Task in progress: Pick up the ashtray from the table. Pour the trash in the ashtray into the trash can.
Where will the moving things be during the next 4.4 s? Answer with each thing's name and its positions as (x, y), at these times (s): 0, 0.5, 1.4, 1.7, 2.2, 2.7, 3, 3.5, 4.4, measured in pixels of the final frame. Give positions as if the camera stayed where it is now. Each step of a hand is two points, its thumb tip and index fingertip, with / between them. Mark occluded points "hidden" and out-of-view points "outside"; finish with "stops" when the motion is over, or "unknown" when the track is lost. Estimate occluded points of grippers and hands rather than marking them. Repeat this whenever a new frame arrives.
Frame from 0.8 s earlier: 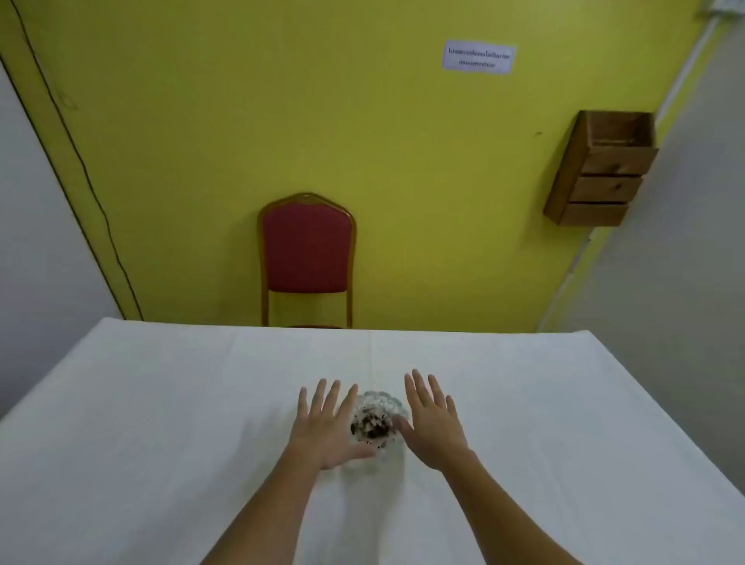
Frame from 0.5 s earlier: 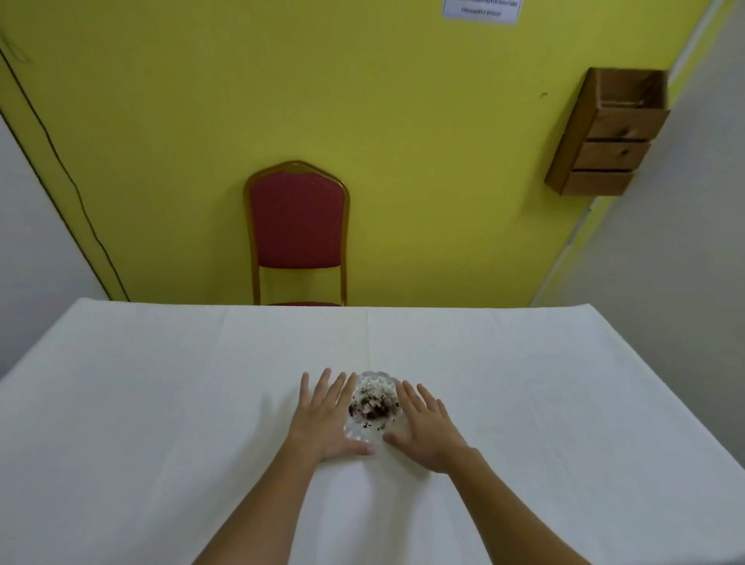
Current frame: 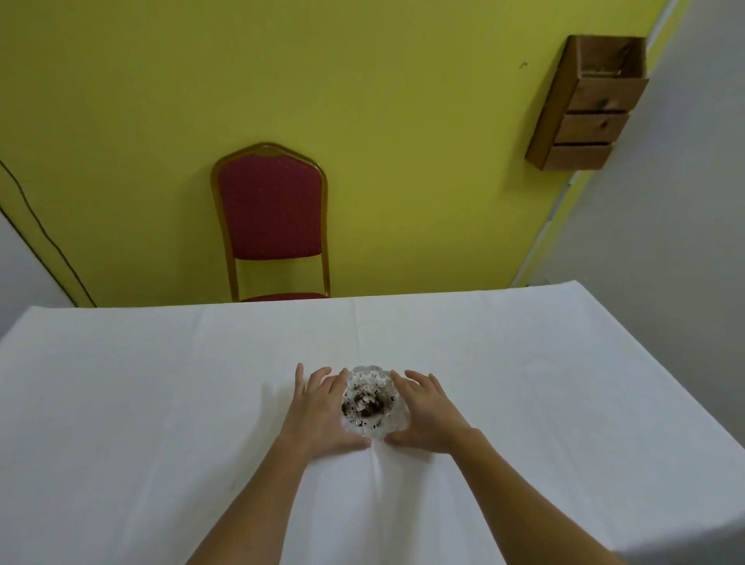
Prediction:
round cut-glass ashtray: (371, 401) (465, 388) outside outside outside outside outside outside outside
left hand: (375, 438)/(347, 364) (463, 430)/(436, 342) outside outside outside outside outside outside outside
right hand: (384, 434)/(392, 366) (470, 424)/(491, 352) outside outside outside outside outside outside outside

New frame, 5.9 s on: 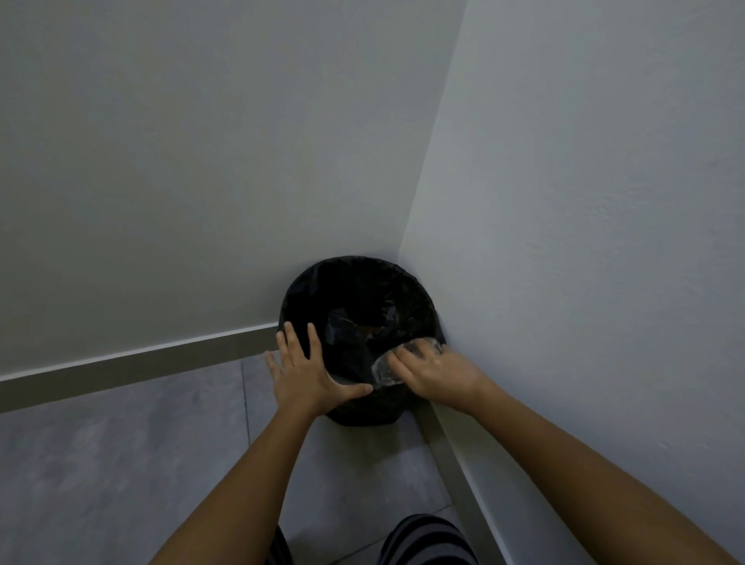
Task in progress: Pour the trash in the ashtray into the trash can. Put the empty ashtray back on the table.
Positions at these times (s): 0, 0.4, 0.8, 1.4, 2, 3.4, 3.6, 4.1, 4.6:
round cut-glass ashtray: (404, 362) (393, 326) (385, 309) outside hidden hidden hidden hidden hidden
left hand: (371, 381)/(306, 318) (383, 383)/(335, 312) (398, 350)/(349, 272) (368, 65)/outside unknown
right hand: (405, 360)/(394, 347) (422, 331)/(411, 309) (389, 303)/(396, 289) (375, 27)/outside unknown

